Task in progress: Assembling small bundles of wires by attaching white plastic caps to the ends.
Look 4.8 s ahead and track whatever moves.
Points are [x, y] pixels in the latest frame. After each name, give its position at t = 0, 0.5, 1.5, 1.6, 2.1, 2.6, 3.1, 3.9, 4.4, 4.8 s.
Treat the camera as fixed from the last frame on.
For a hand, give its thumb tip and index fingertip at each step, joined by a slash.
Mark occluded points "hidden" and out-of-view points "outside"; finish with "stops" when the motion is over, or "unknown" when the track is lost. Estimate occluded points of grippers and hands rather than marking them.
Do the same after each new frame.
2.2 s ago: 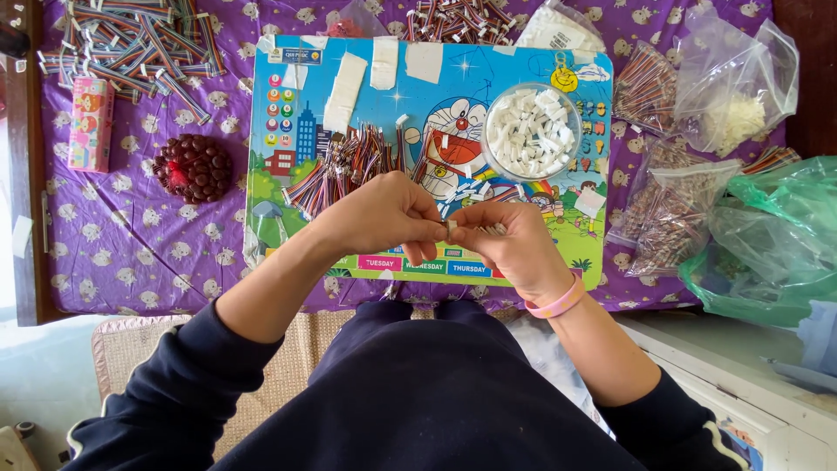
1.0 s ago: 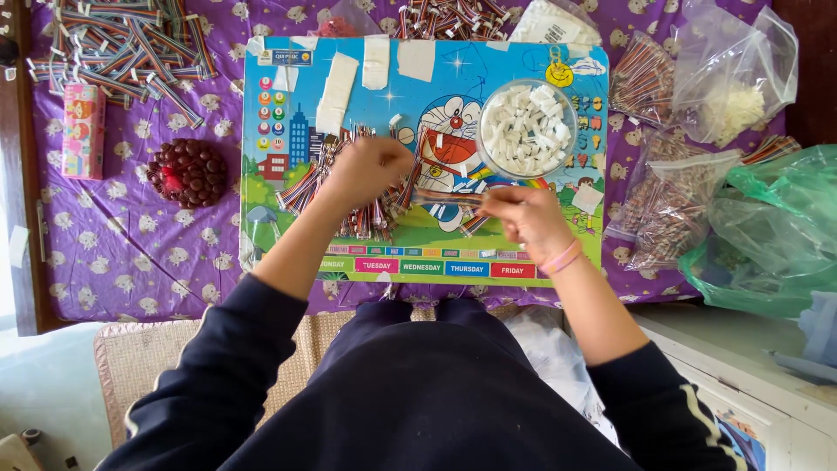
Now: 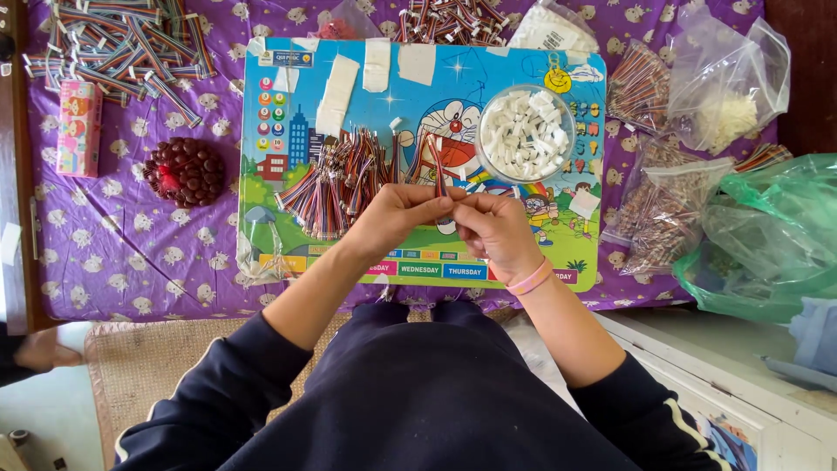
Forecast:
multicolored wire bundle: [439, 173] [422, 214] [433, 225] [432, 225] [418, 223] [413, 250] [406, 260] [386, 266] stops
handful of white plastic caps: hidden hidden hidden hidden [479, 233] [485, 231] [491, 231] [503, 229] stops
left hand: [456, 198]/[464, 201] [441, 178]/[456, 186] [460, 213]/[467, 219] [461, 213]/[467, 221] [446, 206]/[450, 208] [442, 225]/[448, 230] [441, 235]/[448, 239] [438, 254]/[443, 254] stops
right hand: [450, 208]/[447, 213] [467, 204]/[456, 203] [471, 183]/[461, 192] [470, 183]/[459, 193] [483, 192]/[459, 189] [477, 206]/[457, 193] [453, 223]/[444, 219] [468, 246]/[458, 233] stops

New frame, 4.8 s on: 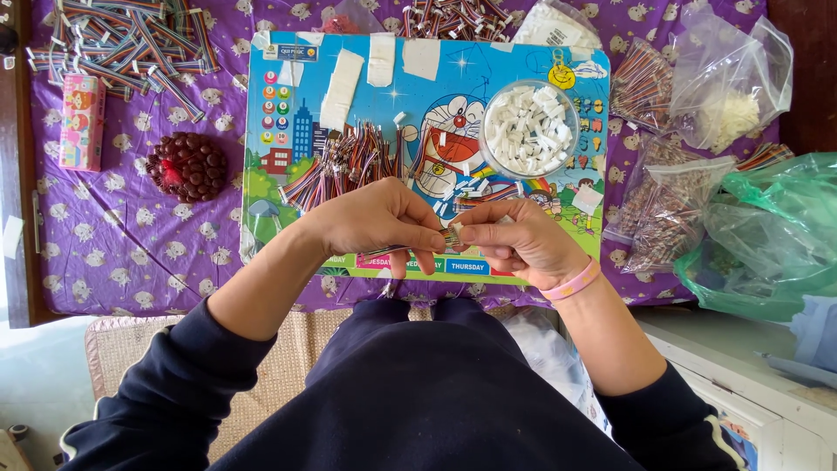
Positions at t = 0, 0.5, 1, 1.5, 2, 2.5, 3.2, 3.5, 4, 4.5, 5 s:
multicolored wire bundle: [399, 247] [400, 255] [434, 234] [437, 230] [437, 229] [449, 213] [445, 210] [446, 207] [447, 203] [451, 206] [460, 205]
handful of white plastic caps: [505, 221] [501, 230] [492, 234] [496, 232] [493, 236] [508, 223] hidden hidden hidden hidden hidden
left hand: [441, 245]/[447, 250] [435, 252]/[441, 256] [438, 241]/[441, 260] [434, 227]/[439, 252] [434, 225]/[428, 247] [450, 221]/[435, 218] [442, 215]/[428, 220] [444, 213]/[430, 216] [444, 210]/[431, 216] [451, 213]/[440, 223] [459, 215]/[446, 218]
right hand: [468, 236]/[460, 226] [459, 249]/[454, 240] [445, 233]/[447, 227] [453, 230]/[454, 225] [447, 232]/[451, 229] [466, 217]/[465, 210] [464, 215]/[458, 206] [465, 214]/[460, 205] [467, 211]/[461, 205] [463, 216]/[459, 211] [474, 212]/[470, 209]

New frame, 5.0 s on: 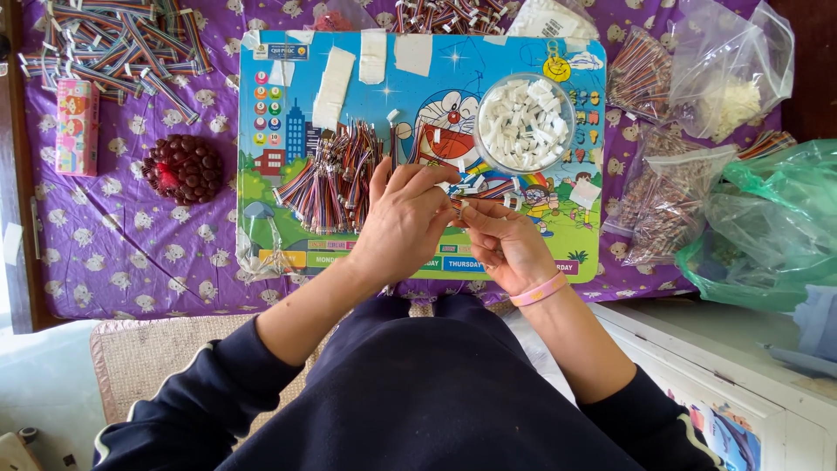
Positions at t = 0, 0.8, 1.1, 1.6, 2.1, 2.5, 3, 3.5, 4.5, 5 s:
multicolored wire bundle: [451, 204] [486, 192] [483, 192] [483, 192] [483, 192] hidden hidden hidden hidden hidden
multicolored wire bundle: hidden hidden [397, 161] [417, 179] [413, 192] [417, 220] [422, 223] [408, 232] [403, 264] [389, 268]
handful of white plastic caps: hidden hidden hidden hidden hidden hidden hidden [472, 223] [486, 247] [489, 250]
left hand: [451, 214]/[438, 217] [399, 188]/[397, 187] [424, 200]/[396, 197] [429, 209]/[426, 194] [430, 194]/[434, 206] [431, 196]/[437, 213] [445, 209]/[453, 221] [432, 211]/[441, 215] [440, 262]/[450, 262] [435, 259]/[442, 262]
right hand: [467, 210]/[463, 207] [463, 193]/[453, 198] [445, 196]/[436, 198] [427, 213]/[421, 215] [428, 227]/[429, 233] [455, 198]/[439, 203] [447, 181]/[439, 189] [470, 188]/[444, 174] [441, 229]/[427, 206] [443, 232]/[429, 216]

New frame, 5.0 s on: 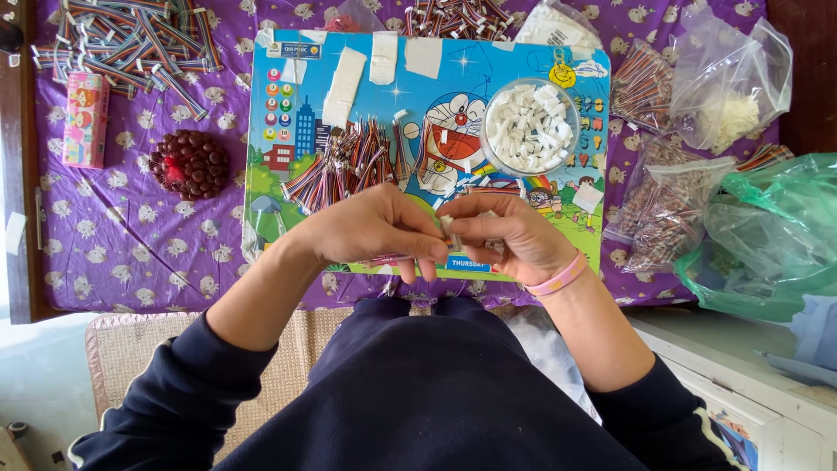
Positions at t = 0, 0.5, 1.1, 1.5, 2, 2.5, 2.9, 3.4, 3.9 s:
multicolored wire bundle: [399, 259] [399, 249] [398, 249] [400, 243] [432, 239] [416, 235] [419, 237] [438, 216] [437, 222]
handful of white plastic caps: [497, 245] [502, 225] [499, 226] [497, 225] [493, 231] [495, 226] [496, 223] [497, 219] [487, 231]
left hand: [445, 251]/[451, 255] [441, 247]/[444, 252] [436, 248]/[441, 250] [435, 247]/[442, 247] [435, 242]/[439, 258] [436, 216]/[439, 242] [434, 220]/[437, 245] [431, 216]/[433, 241] [431, 222]/[427, 243]
right hand: [453, 226]/[439, 210] [465, 232]/[450, 213] [460, 232]/[449, 223] [457, 234]/[451, 227] [446, 238]/[446, 232] [460, 227]/[453, 217] [462, 229]/[454, 220] [451, 217]/[449, 210] [445, 226]/[445, 222]

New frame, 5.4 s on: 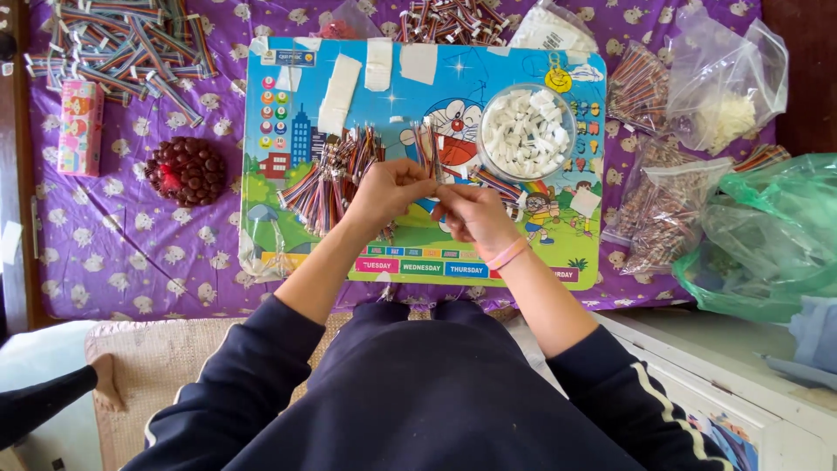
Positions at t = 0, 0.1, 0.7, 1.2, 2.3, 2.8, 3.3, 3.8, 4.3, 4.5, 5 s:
multicolored wire bundle: [429, 160] [431, 156] [410, 184] [427, 237] [418, 233] [422, 226] [416, 232] [411, 237] [417, 237] [420, 239] [430, 235]
left hand: [440, 185]/[428, 183] [440, 178]/[431, 174] [401, 142]/[423, 145] [462, 216]/[460, 243] [441, 221]/[448, 228] [448, 226]/[457, 232] [438, 230]/[445, 235] [442, 240]/[449, 242] [441, 236]/[445, 243] [441, 240]/[447, 246] [440, 245]/[446, 252]
right hand: [433, 191]/[426, 193] [440, 189]/[432, 192] [424, 220]/[419, 227] [437, 193]/[433, 195] [455, 209]/[436, 190] [461, 211]/[445, 204] [466, 221]/[453, 208] [469, 228]/[455, 211] [465, 230]/[454, 213] [468, 234]/[458, 219] [465, 234]/[456, 225]

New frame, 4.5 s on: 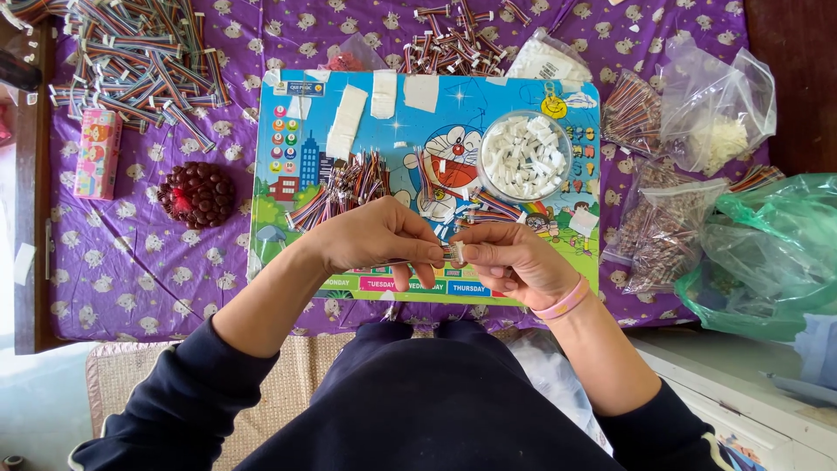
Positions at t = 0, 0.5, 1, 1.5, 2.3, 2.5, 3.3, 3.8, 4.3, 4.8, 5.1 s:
multicolored wire bundle: [421, 259] [430, 255] [435, 251] [426, 245] [440, 241] [444, 235] [496, 202] stops
multicolored wire bundle: hidden hidden hidden hidden hidden hidden hidden hidden [446, 175] [437, 197] [440, 199]
left hand: [441, 259]/[447, 265] [440, 265]/[446, 271] [437, 252]/[441, 264] [441, 229]/[448, 249] [437, 244]/[428, 268] [437, 238]/[438, 262] [435, 190]/[409, 186] [426, 200]/[406, 189] [438, 193]/[439, 191] [453, 197]/[459, 220] [448, 207]/[450, 222]
right hand: [468, 254]/[458, 240] [464, 254]/[456, 246] [450, 256]/[450, 249] [456, 240]/[455, 232] [447, 246]/[446, 239] [456, 241]/[453, 234] [481, 211]/[477, 208] [456, 219]/[450, 216] [439, 209]/[432, 213] [438, 235]/[442, 245] [444, 239]/[448, 249]

